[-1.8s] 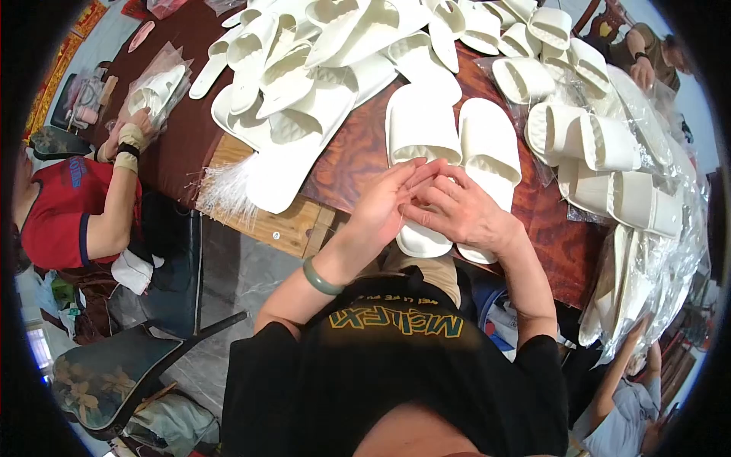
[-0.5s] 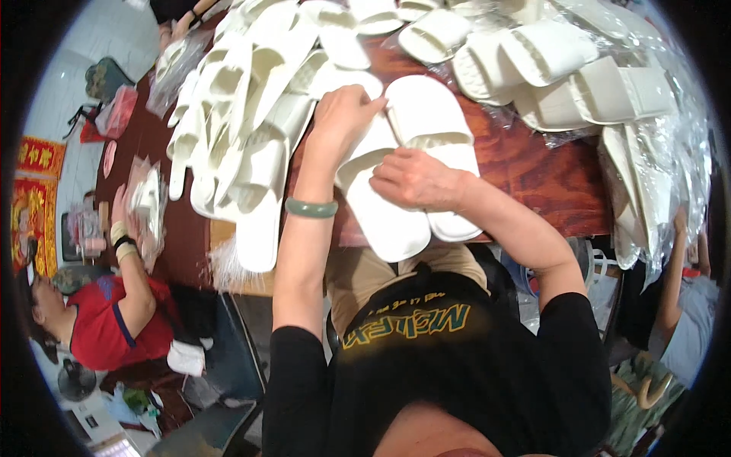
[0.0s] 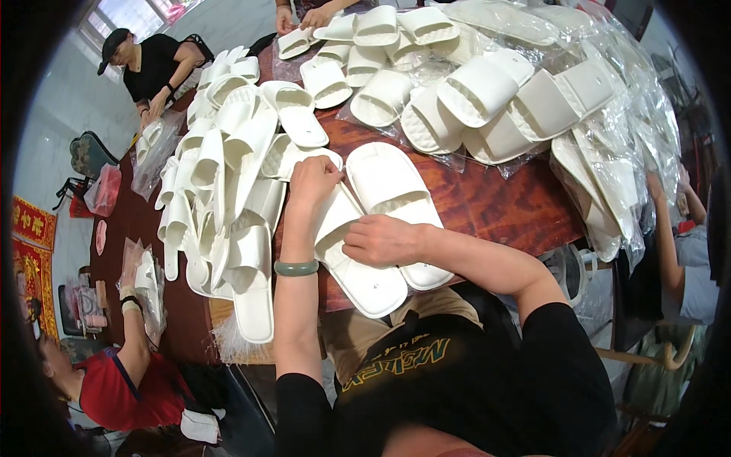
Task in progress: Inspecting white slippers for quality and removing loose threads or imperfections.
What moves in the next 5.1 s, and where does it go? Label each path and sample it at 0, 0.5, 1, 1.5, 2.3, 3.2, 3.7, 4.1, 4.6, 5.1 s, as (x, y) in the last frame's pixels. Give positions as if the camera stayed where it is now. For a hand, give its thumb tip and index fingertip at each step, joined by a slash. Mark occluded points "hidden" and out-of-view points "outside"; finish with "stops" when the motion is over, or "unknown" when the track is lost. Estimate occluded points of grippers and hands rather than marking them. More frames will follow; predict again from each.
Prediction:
white slipper: (396, 208) (396, 208) (396, 208) (396, 208) (396, 208) (409, 212) (408, 206) (402, 209) (412, 227) (412, 227)
thin clear plastic tie: hidden (349, 142) (345, 146) (360, 189) (389, 269) (383, 248) (381, 239) (350, 160) (341, 154) (345, 155)
left hand: (339, 175)/(332, 175) (323, 165)/(326, 165) (318, 164)/(320, 162) (313, 166)/(315, 162) (304, 166)/(311, 163) (369, 156)/(368, 157) (373, 159)/(371, 158) (337, 147)/(336, 145) (327, 150)/(329, 147) (332, 153)/(336, 147)
right hand: (361, 254)/(362, 249) (365, 260)/(351, 255) (367, 252)/(355, 244) (369, 252)/(354, 245) (391, 263)/(387, 260) (415, 215)/(418, 216) (406, 202)/(413, 202) (403, 207)/(408, 211) (353, 160)/(350, 158) (361, 162)/(357, 158)

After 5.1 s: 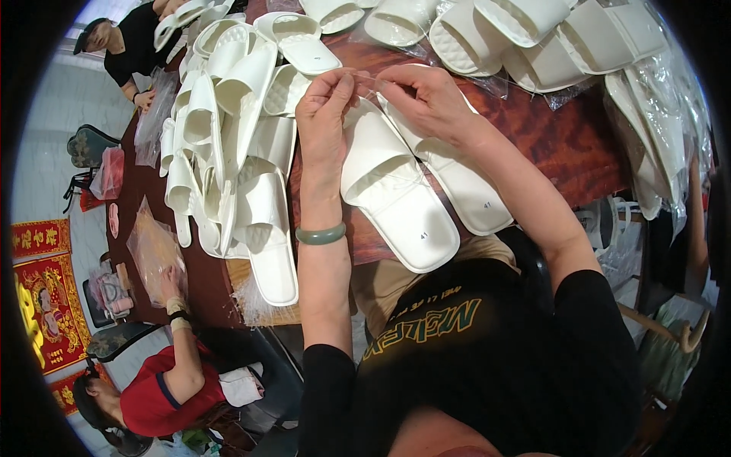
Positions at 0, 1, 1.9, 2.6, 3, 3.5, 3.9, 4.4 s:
left hand: (348, 77)/(353, 70) (352, 81)/(356, 74) (347, 79)/(354, 73) (350, 80)/(357, 74) (353, 81)/(360, 74) (361, 85)/(366, 78) stops

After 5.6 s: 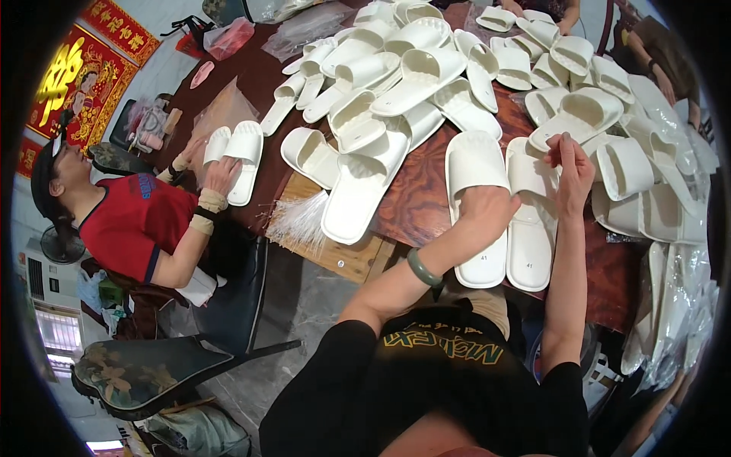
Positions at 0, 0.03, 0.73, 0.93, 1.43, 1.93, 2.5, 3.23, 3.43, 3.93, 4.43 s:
white slipper: (477, 206) (477, 205) (318, 70) (327, 72) hidden hidden hidden hidden hidden hidden hidden
white slipper: (531, 211) (530, 211) (381, 65) (373, 62) hidden hidden hidden hidden hidden hidden hidden
left hand: (524, 204)/(495, 209) (522, 200)/(495, 209) (348, 27)/(321, 50) (348, 52)/(333, 64) (327, 27)/(329, 39) (498, 186)/(497, 187) (492, 158)/(488, 159) stops
right hand: (566, 137)/(550, 144) (568, 137)/(552, 143) (506, 156)/(507, 163) (499, 161)/(503, 168) (499, 162)/(503, 167) (531, 152)/(521, 153) (526, 156)/(527, 152) (520, 160)/(519, 155) (521, 160)/(518, 150) (522, 160)/(519, 146) (529, 157)/(527, 144)

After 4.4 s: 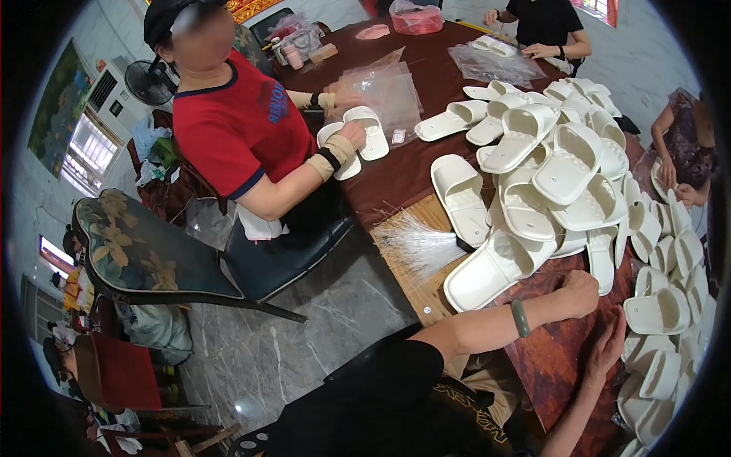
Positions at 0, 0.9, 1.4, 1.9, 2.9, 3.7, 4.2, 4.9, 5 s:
white slipper: (659, 312) (659, 312) (659, 312) (659, 312) (669, 316) (685, 341) (567, 375) (550, 384) (550, 384)
white slipper: hidden hidden hidden hidden hidden (649, 360) (601, 331) (566, 314) (563, 315)
left hand: (586, 301)/(580, 299) (613, 295)/(614, 293) (618, 316)/(623, 315) (618, 314)/(627, 301) (668, 324)/(678, 301) (699, 306)/(701, 295) (566, 344)/(586, 309) (528, 342)/(548, 305) (522, 348)/(544, 312)
right hand: (614, 320)/(618, 308) (602, 314)/(606, 301) (603, 313)/(602, 307) (613, 314)/(609, 306) (571, 305)/(565, 306) (575, 306)/(579, 295) (623, 309)/(619, 301) (618, 321)/(618, 315) (611, 329)/(612, 324)

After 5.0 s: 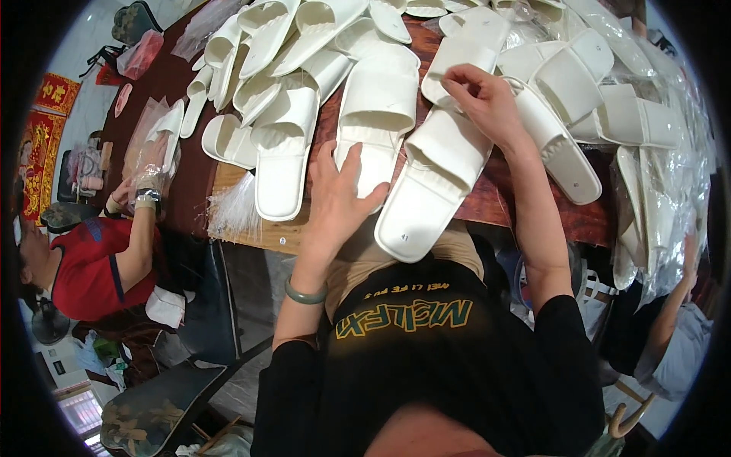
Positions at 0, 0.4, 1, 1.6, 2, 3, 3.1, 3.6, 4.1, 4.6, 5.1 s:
white slipper: (376, 126) (368, 148) (372, 148) (372, 148) (372, 148) (376, 168) stops
thin clear plastic tie: (432, 92) (425, 121) (385, 148) (392, 171) (369, 139) hidden hidden (406, 169) (425, 181) hidden hidden
left hand: (380, 186)/(358, 142) (382, 202)/(369, 180) (381, 156)/(378, 182) (384, 140)/(383, 154) (339, 84)/(335, 91) (398, 97)/(375, 114) (400, 98)/(382, 111) (381, 83)/(383, 84) (372, 75)/(373, 83) (345, 96)/(344, 90) (363, 91)/(353, 88)
right hand: (448, 86)/(447, 82) (466, 147)/(467, 141) (389, 158)/(396, 159) (409, 197)/(410, 197) (392, 176)/(392, 175) (403, 176)/(399, 168) (404, 178)/(399, 168) (424, 208)/(415, 179) (453, 202)/(455, 195) (408, 182)/(403, 169) (403, 179)/(400, 171)

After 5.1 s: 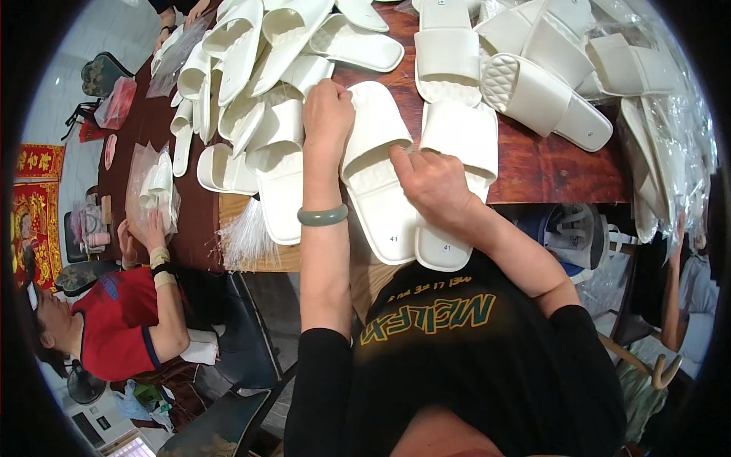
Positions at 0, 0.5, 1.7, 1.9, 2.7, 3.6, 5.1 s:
white slipper: (456, 177) (456, 177) (447, 109) (449, 121) (444, 127) (440, 123) (436, 141)
left hand: (350, 90)/(339, 89) (340, 84)/(335, 86) (390, 70)/(387, 75) (391, 80)/(389, 84) (378, 76)/(380, 79) (385, 70)/(387, 71) (354, 72)/(358, 73)
right hand: (412, 174)/(408, 167) (416, 181)/(409, 167) (493, 144)/(483, 127) (486, 184)/(471, 167) (466, 163)/(465, 151) (463, 144)/(455, 126) (387, 72)/(384, 69)

